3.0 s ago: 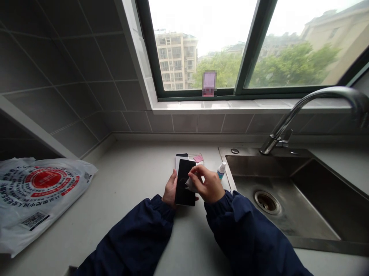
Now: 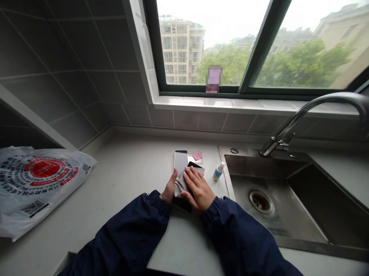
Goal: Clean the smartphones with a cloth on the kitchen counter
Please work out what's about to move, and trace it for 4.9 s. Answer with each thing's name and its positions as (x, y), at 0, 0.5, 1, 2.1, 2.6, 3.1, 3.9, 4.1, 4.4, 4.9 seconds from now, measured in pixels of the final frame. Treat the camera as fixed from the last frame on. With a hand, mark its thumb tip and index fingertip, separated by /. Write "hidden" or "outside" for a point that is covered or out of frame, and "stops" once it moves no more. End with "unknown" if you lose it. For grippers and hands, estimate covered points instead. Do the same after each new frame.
right hand: (184, 192)/(183, 173) (185, 190)/(183, 173) (190, 184)/(192, 166) (189, 185)/(190, 168) (190, 185)/(191, 168) (188, 189)/(188, 171) (190, 187)/(189, 169) (188, 191)/(187, 172) (193, 186)/(193, 167) (185, 195)/(182, 177)

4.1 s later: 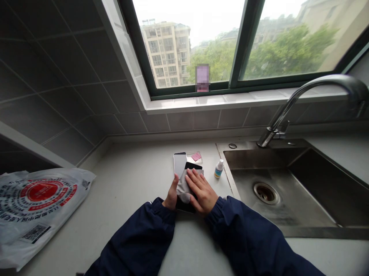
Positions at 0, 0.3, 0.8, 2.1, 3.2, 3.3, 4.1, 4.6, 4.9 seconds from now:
white smartphone with black screen: (189, 188) (190, 190) (190, 186) (190, 187) (189, 185) (189, 185) (189, 188) (190, 192) (190, 195)
light gray cleaning cloth: (188, 185) (192, 179) (188, 189) (189, 189) (186, 192) (187, 192) (187, 187) (189, 184) (192, 181)
right hand: (190, 194)/(186, 175) (194, 188)/(192, 169) (188, 198)/(183, 181) (188, 197)/(184, 179) (186, 202)/(179, 185) (186, 203)/(179, 188) (192, 194)/(183, 179) (187, 197)/(184, 177) (191, 191)/(187, 174)

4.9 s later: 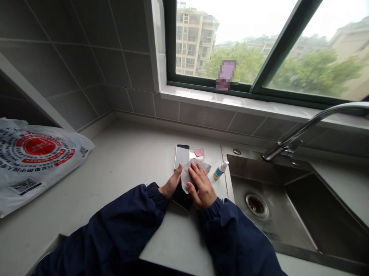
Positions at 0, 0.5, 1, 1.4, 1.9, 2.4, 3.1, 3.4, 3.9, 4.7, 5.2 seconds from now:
white smartphone with black screen: (188, 188) (189, 187) (188, 188) (189, 190) (188, 186) (183, 175) (184, 178) (188, 182) (187, 188) (179, 173) (178, 173)
light gray cleaning cloth: (193, 175) (190, 177) (192, 175) (195, 172) (193, 171) (186, 182) (181, 186) (187, 179) (191, 172) (177, 185) (177, 187)
left hand: (183, 162)/(198, 162) (182, 163)/(197, 164) (183, 163)/(197, 161) (184, 166)/(200, 165) (184, 163)/(201, 164) (173, 157)/(194, 161) (175, 159)/(196, 165) (179, 163)/(194, 166) (181, 165)/(196, 163) (163, 157)/(189, 163) (163, 157)/(184, 158)
right hand: (189, 184)/(190, 167) (185, 188)/(184, 170) (187, 186)/(187, 168) (190, 182)/(193, 164) (190, 181)/(193, 164) (191, 188)/(183, 177) (178, 201)/(173, 185) (181, 191)/(181, 172) (187, 185)/(189, 166) (178, 203)/(171, 188) (176, 205)/(169, 186)

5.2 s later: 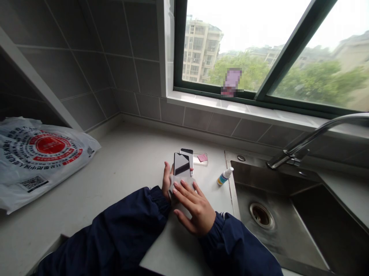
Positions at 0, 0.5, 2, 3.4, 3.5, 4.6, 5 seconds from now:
white smartphone with black screen: (182, 178) (188, 181) (193, 194) (187, 182) (187, 179) (184, 174) (183, 172)
light gray cleaning cloth: (181, 192) (185, 190) (202, 177) (199, 175) (197, 176) (188, 189) (189, 185)
left hand: (168, 161)/(188, 163) (174, 164)/(197, 168) (196, 180)/(203, 173) (185, 168)/(201, 179) (183, 166)/(201, 173) unknown
right hand: (179, 210)/(173, 190) (180, 204)/(178, 183) (202, 185)/(207, 167) (204, 184)/(204, 169) (199, 186)/(199, 171) (191, 199)/(187, 192) (194, 194)/(190, 186)

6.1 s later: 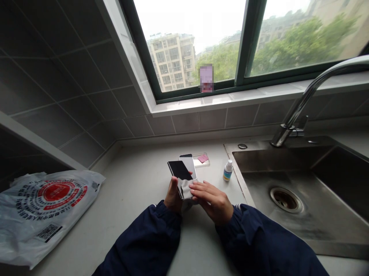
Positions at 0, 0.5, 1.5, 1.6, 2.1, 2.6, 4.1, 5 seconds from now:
white smartphone with black screen: (182, 179) (188, 184) (195, 197) (195, 197) (194, 195) (193, 194) (183, 183) (189, 172)
light gray cleaning cloth: (189, 192) (188, 197) (200, 182) (201, 184) (200, 185) (202, 178) (190, 189) (202, 189)
left hand: (175, 176)/(191, 174) (181, 185)/(195, 177) (195, 189)/(209, 182) unknown
right hand: (196, 198)/(189, 192) (192, 208)/(186, 186) (201, 196)/(204, 170) (202, 195)/(203, 171) (204, 190)/(203, 170) (205, 186)/(203, 168) (200, 197)/(189, 187) (204, 181)/(201, 178)

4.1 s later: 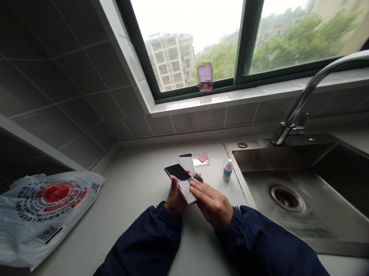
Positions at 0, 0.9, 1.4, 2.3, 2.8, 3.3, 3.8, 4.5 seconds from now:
white smartphone with black screen: (182, 182) (189, 172) (179, 180) (186, 187) (190, 195) (186, 189) (191, 196) (191, 197)
light gray cleaning cloth: (190, 189) (202, 188) (197, 200) (206, 176) (194, 195) (187, 191) (190, 183) (190, 185)
left hand: (172, 174)/(190, 173) (183, 176)/(187, 165) (169, 177)/(185, 166) (169, 171)/(198, 178) (179, 173)/(200, 173) (173, 171)/(195, 170) (180, 173)/(199, 173) (182, 175)/(201, 175)
right hand: (199, 197)/(188, 186) (204, 180)/(200, 178) (195, 188)/(192, 191) (208, 179)/(203, 175) (196, 199)/(189, 193) (190, 209)/(184, 189) (189, 206)/(188, 181) (192, 203)/(186, 183)

